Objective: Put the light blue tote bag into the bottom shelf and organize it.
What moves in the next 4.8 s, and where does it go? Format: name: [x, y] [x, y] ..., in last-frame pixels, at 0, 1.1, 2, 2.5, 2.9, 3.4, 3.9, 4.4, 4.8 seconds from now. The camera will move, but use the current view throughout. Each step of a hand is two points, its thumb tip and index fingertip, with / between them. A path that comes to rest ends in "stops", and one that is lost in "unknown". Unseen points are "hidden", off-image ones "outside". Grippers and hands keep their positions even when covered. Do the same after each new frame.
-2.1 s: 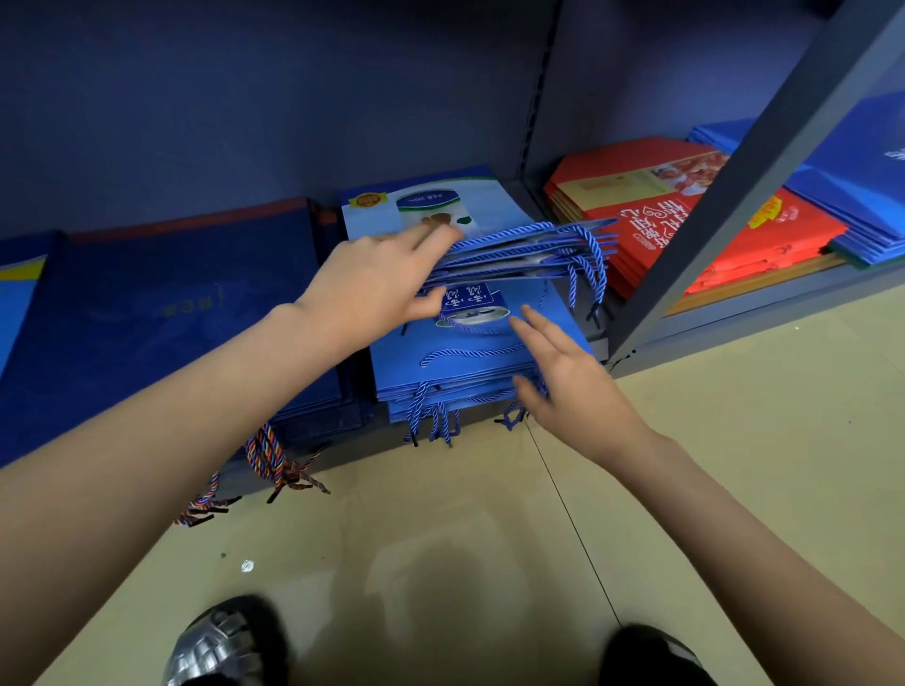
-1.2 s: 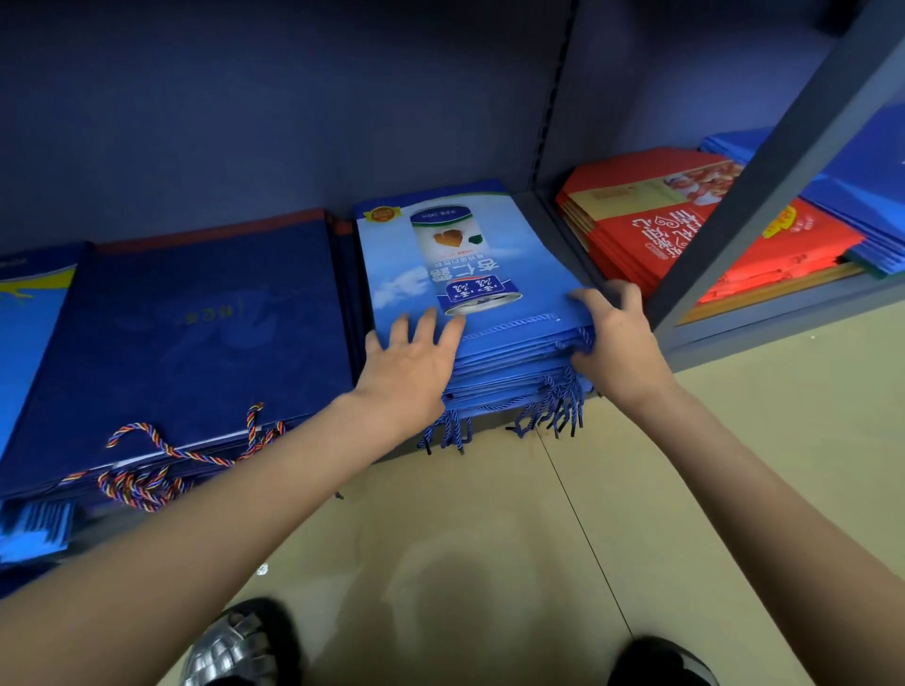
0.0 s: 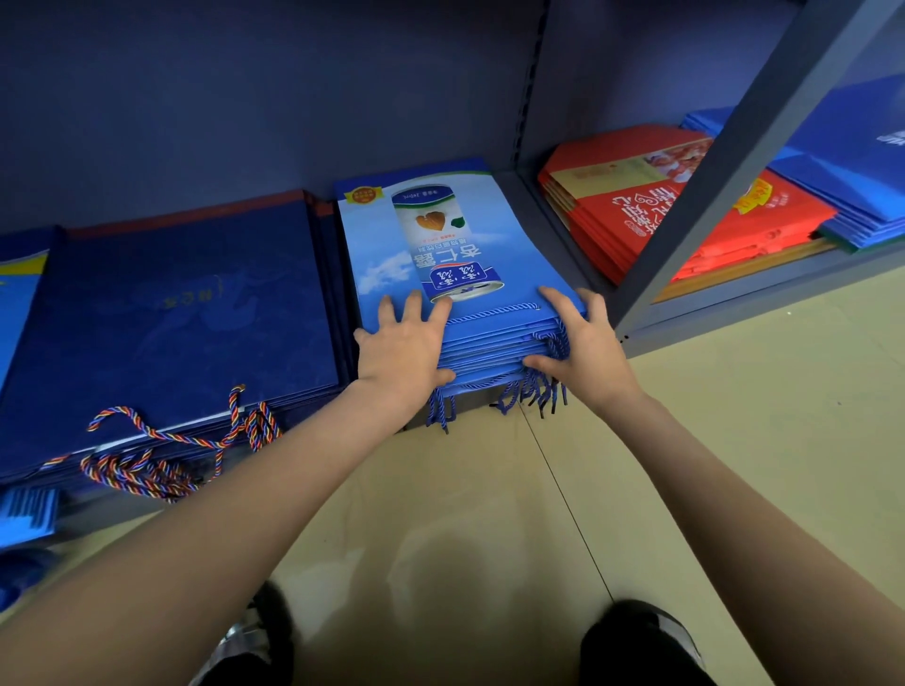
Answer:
left hand: [454, 373]/[442, 293] [455, 374]/[441, 295] [469, 316]/[452, 252] [468, 320]/[450, 257] [470, 329]/[452, 268] [469, 340]/[452, 272] [468, 337]/[453, 269] [429, 387]/[432, 290] [416, 390]/[420, 293]
right hand: [527, 357]/[542, 284] [528, 354]/[549, 347] [538, 339]/[545, 355] [554, 341]/[558, 364] [539, 353]/[546, 351] [517, 341]/[520, 344] [535, 359]/[529, 349] [530, 352]/[527, 270] [531, 355]/[538, 265]

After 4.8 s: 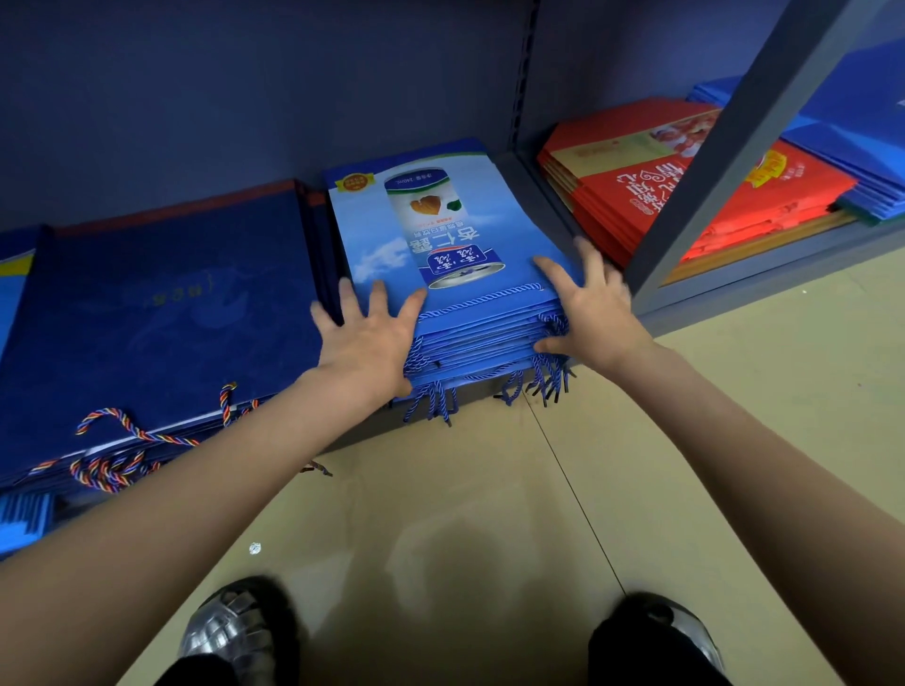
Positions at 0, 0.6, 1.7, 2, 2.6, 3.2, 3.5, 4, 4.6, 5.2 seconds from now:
left hand: [415, 384]/[415, 282] [430, 378]/[462, 284] [429, 391]/[446, 295] [442, 396]/[444, 296] [450, 382]/[444, 298] [440, 377]/[407, 284] [467, 336]/[446, 267] [480, 328]/[457, 283] [474, 285]/[447, 280] [475, 300]/[449, 282]
right hand: [534, 344]/[538, 248] [502, 369]/[517, 253] [512, 366]/[519, 278] [510, 372]/[528, 279] [483, 382]/[516, 297] [529, 360]/[566, 262] [509, 326]/[535, 334] [591, 295]/[590, 314] [567, 363]/[574, 371] [523, 297]/[565, 301]

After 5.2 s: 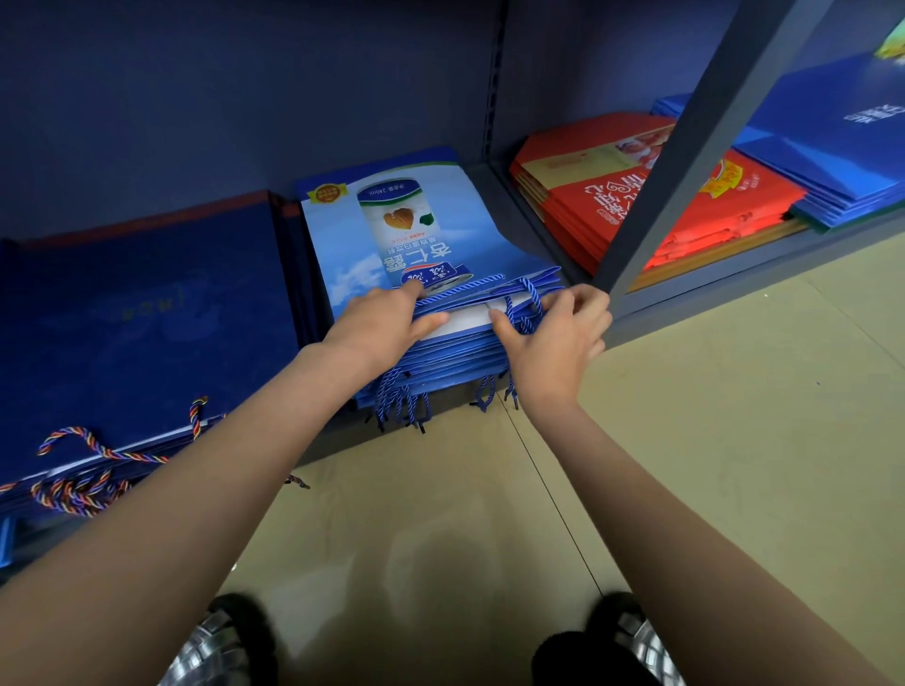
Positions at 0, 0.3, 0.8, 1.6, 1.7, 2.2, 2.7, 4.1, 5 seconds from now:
left hand: [448, 310]/[423, 292] [441, 310]/[415, 293] [403, 311]/[397, 292] [375, 384]/[385, 319] [374, 384]/[385, 316] [357, 387]/[398, 287] [375, 391]/[387, 294] [385, 388]/[387, 296] [393, 401]/[382, 299]
right hand: [495, 306]/[536, 309] [528, 295]/[544, 307] [521, 311]/[538, 305] [387, 371]/[420, 371] [428, 375]/[440, 380] [508, 331]/[511, 323] [391, 401]/[401, 412] [379, 385]/[412, 382] [526, 375]/[520, 266]

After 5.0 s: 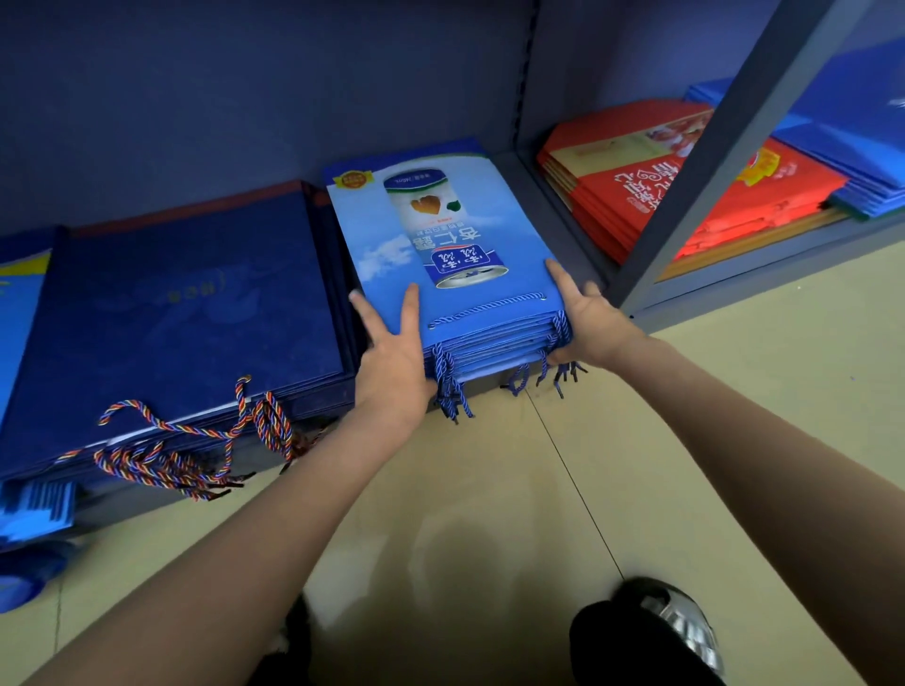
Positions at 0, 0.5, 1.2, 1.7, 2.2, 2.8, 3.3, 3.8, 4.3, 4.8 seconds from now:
left hand: [422, 384]/[414, 284] [411, 391]/[408, 289] [418, 374]/[405, 278] [428, 368]/[413, 270] [439, 361]/[401, 265] [435, 374]/[400, 275] [423, 387]/[398, 277] [415, 376]/[394, 274] [424, 385]/[402, 280] [411, 377]/[404, 279]
right hand: [553, 362]/[549, 253] [554, 362]/[558, 262] [552, 346]/[543, 249] [560, 333]/[563, 235] [543, 338]/[528, 226] [538, 342]/[528, 237] [554, 354]/[528, 243] [546, 344]/[546, 244] [547, 359]/[539, 270] [545, 351]/[546, 276]

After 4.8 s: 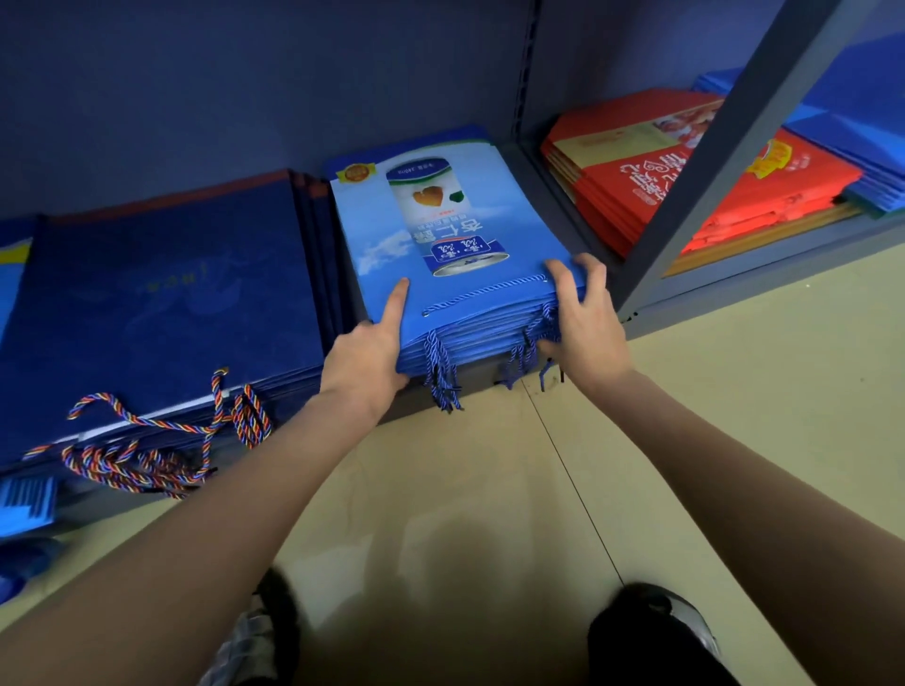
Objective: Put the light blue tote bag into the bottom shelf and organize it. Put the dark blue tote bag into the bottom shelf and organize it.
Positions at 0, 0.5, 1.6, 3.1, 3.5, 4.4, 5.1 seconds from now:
left hand: [406, 372]/[399, 270] [419, 360]/[403, 265] [429, 368]/[389, 263] [427, 366]/[386, 258] [409, 339]/[388, 282] [128, 417]/[152, 329] [92, 461]/[38, 362]
right hand: [545, 347]/[547, 269] [536, 333]/[543, 250] [535, 340]/[542, 240] [540, 346]/[521, 238] [531, 308]/[518, 258] [382, 349]/[379, 281] [317, 423]/[266, 302]

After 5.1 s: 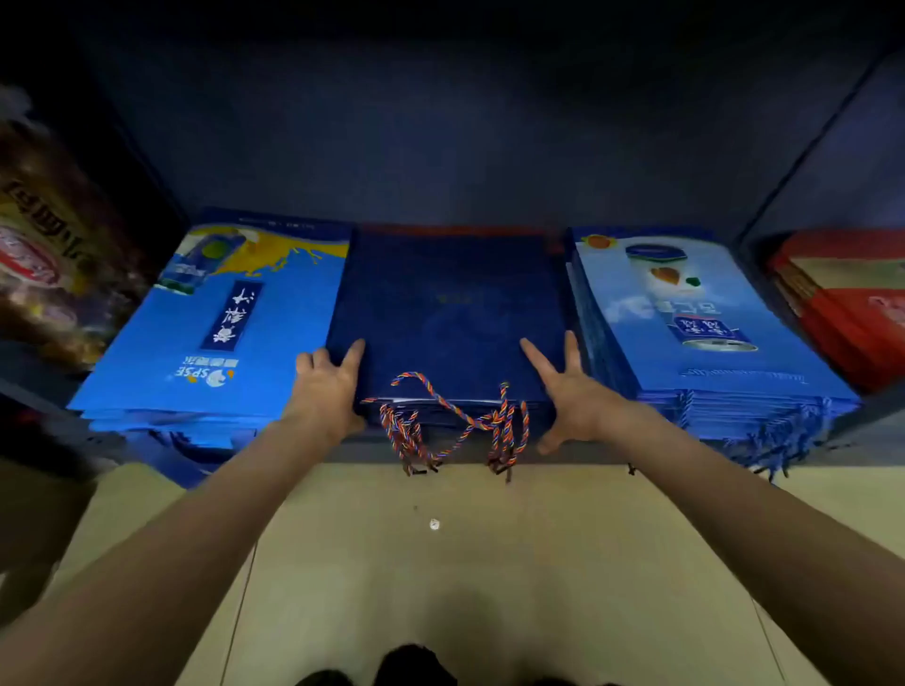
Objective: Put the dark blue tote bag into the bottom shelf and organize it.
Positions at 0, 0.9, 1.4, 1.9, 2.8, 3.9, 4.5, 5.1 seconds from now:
stack of dark blue tote bags: [452, 318] [463, 321] [472, 321] [461, 327] [465, 321] stops
left hand: [369, 419]/[356, 333] [362, 416]/[356, 329] [359, 411]/[369, 330] [348, 423]/[355, 341] [373, 436]/[374, 329] [393, 387]/[394, 366] [418, 383]/[395, 349] [429, 402]/[405, 366]
right hand: [543, 448]/[527, 335] [555, 426]/[544, 325] [549, 431]/[560, 331] [543, 435]/[545, 339] [560, 434]/[548, 326] [536, 331]/[546, 339] [524, 396]/[534, 383] [526, 405]/[541, 398]

